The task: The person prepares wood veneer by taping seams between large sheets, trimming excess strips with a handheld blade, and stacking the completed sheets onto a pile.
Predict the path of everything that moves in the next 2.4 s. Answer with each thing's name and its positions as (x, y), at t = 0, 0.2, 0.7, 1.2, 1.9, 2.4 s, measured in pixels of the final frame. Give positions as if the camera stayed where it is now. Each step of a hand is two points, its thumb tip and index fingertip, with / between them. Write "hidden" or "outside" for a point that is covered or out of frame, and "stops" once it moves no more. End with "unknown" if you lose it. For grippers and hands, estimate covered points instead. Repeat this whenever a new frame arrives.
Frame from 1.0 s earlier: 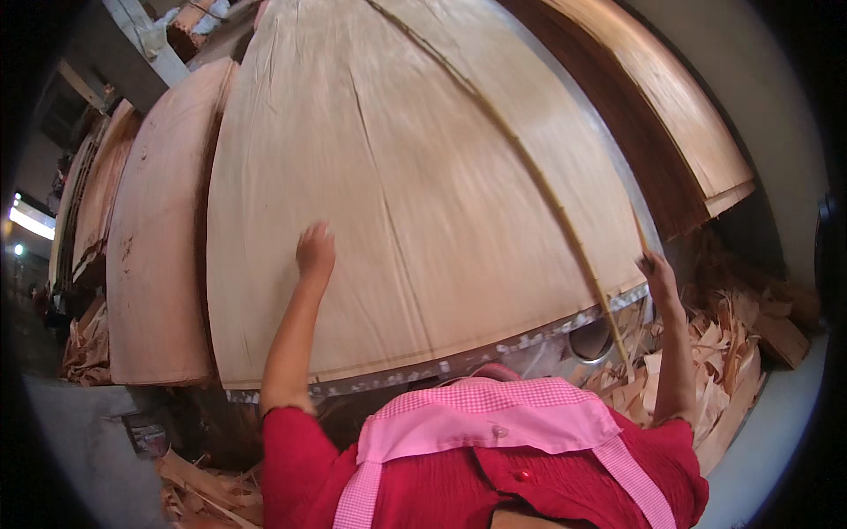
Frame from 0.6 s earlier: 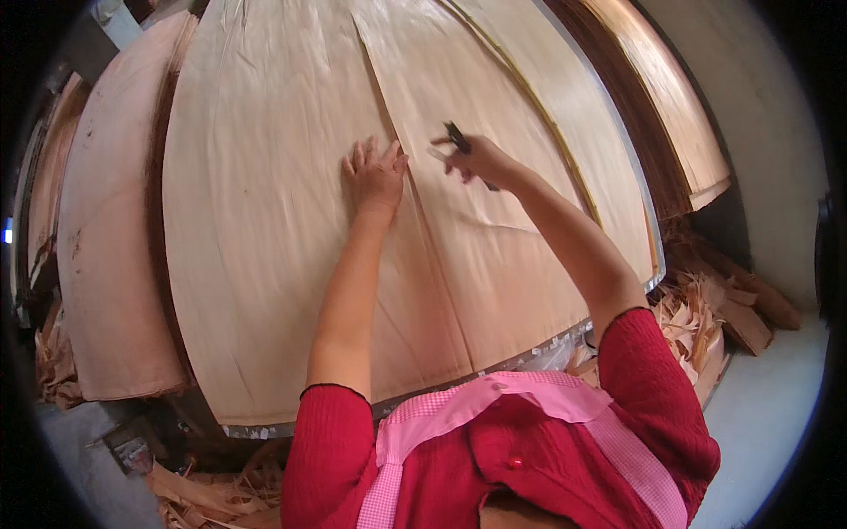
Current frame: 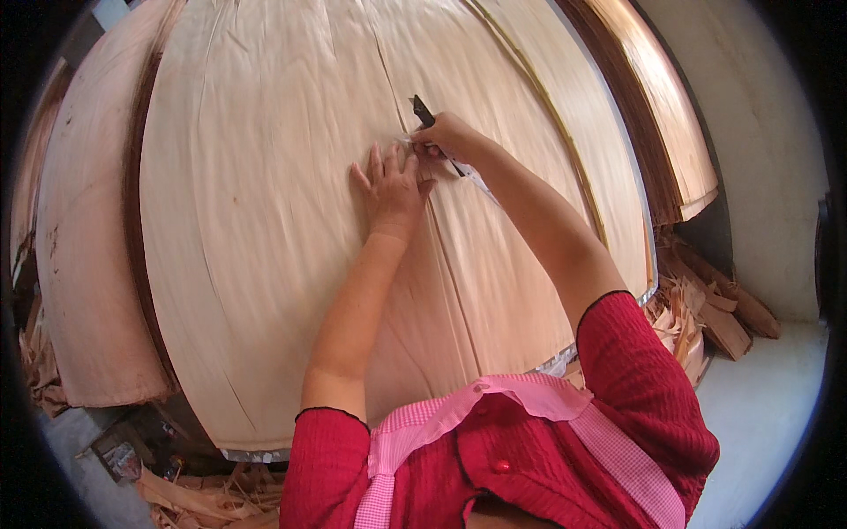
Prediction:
black handheld utility knife: (437, 135) (440, 133) (443, 77) (414, 59) (618, 262) (502, 451)
translucent tape strip: (474, 179) (469, 172) (464, 116) (492, 178) (531, 297) (500, 456)
left hand: (429, 183)/(408, 149) (436, 176)/(414, 127) (392, 132)/(389, 115) (390, 102)/(395, 88) (466, 387)/(460, 355) (428, 488)/(414, 483)
right hand: (412, 138)/(418, 145) (418, 138)/(427, 145) (414, 72)/(418, 83) (424, 66)/(431, 67) (597, 269)/(588, 239) (485, 462)/(486, 452)

